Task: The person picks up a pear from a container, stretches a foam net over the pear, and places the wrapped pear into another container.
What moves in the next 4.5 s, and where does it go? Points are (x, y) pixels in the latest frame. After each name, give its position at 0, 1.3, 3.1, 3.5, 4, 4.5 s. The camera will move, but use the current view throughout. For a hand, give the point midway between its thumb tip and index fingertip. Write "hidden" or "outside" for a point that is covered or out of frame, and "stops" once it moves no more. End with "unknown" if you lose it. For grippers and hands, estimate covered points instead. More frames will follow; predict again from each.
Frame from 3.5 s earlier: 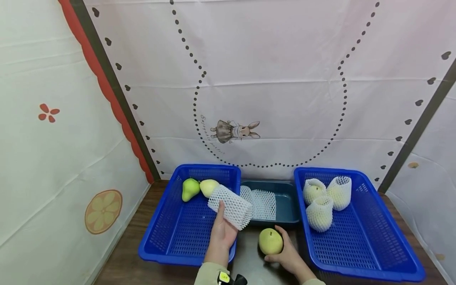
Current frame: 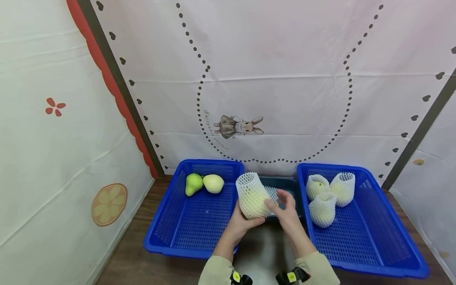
round yellow pear: (254, 203) (349, 214) stops
white foam net: (252, 196) (351, 208) stops
round yellow pear: (213, 184) (213, 184) hidden (213, 183) (220, 179) (234, 176)

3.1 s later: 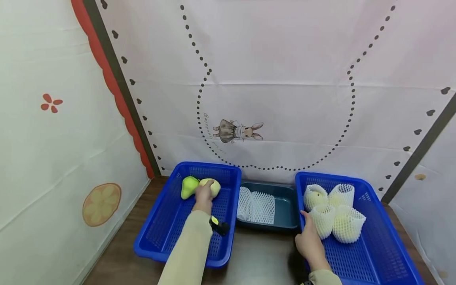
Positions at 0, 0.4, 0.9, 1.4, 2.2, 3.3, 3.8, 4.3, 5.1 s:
round yellow pear: hidden (210, 186) (216, 183) (231, 181) (263, 221) (269, 245) stops
white foam net: (244, 203) (244, 203) (244, 203) (244, 203) (244, 203) (244, 203) (244, 203) (244, 203) (261, 193)
right hand: (292, 221) (292, 223) (293, 220) (294, 218) (294, 220) (293, 220) (292, 220) (252, 190) (254, 188)

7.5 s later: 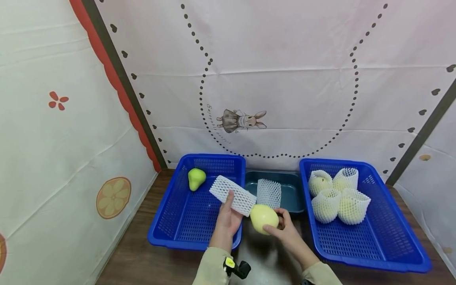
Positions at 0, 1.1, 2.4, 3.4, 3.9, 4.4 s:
round yellow pear: (264, 219) (255, 202) (253, 198) (252, 196) (268, 188) hidden
white foam net: (233, 196) (246, 191) (249, 191) (250, 190) (269, 183) hidden
left hand: (224, 187) (247, 196) (246, 196) (244, 196) (246, 196) (248, 195)
right hand: (259, 215) (253, 194) (255, 191) (256, 188) (260, 182) unknown

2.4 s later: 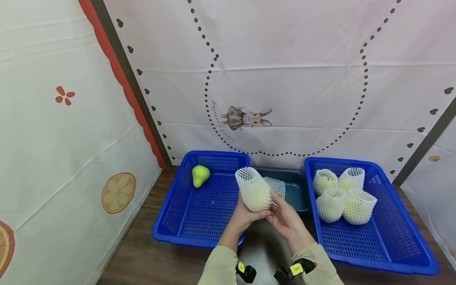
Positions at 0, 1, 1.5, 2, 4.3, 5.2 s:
round yellow pear: (257, 196) (256, 194) (273, 187) hidden (343, 234) (343, 234)
white foam net: (253, 189) (255, 188) (275, 181) hidden (344, 234) (344, 234)
green pear: (200, 175) (200, 175) (200, 175) (200, 175) hidden (212, 179)
right hand: (259, 189) (261, 186) (264, 180) unknown

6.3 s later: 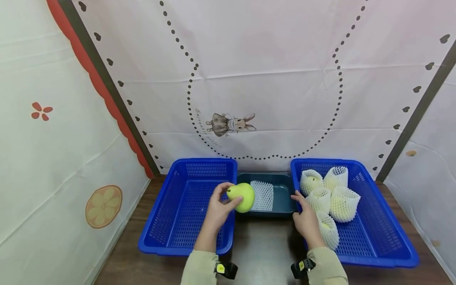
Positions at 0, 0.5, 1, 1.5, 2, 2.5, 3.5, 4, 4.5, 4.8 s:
green pear: (242, 197) (266, 224) (268, 232) (268, 232) (265, 233) stops
white foam net: (262, 196) (262, 196) (262, 196) (262, 196) (262, 196) (259, 198) (251, 203) (238, 199) (225, 198) (226, 197)
left hand: (229, 190) (258, 213) (261, 223) (262, 228) (224, 224) (224, 225) (232, 197) (223, 194) (210, 191) (211, 191)
right hand: (284, 203) (284, 203) (284, 203) (284, 203) (267, 169) unknown

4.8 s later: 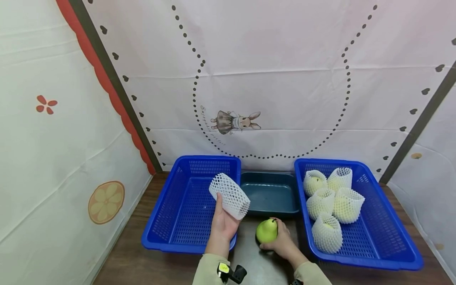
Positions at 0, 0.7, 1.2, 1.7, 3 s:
green pear: (267, 231) (266, 225) (259, 218) (253, 207) (252, 202)
white foam net: (229, 196) (229, 195) (232, 195) (236, 192) (249, 195)
left hand: (214, 189) (214, 189) (221, 190) (231, 194) (242, 199)
right hand: (258, 230) (254, 221) (253, 212) (251, 201) (253, 201)

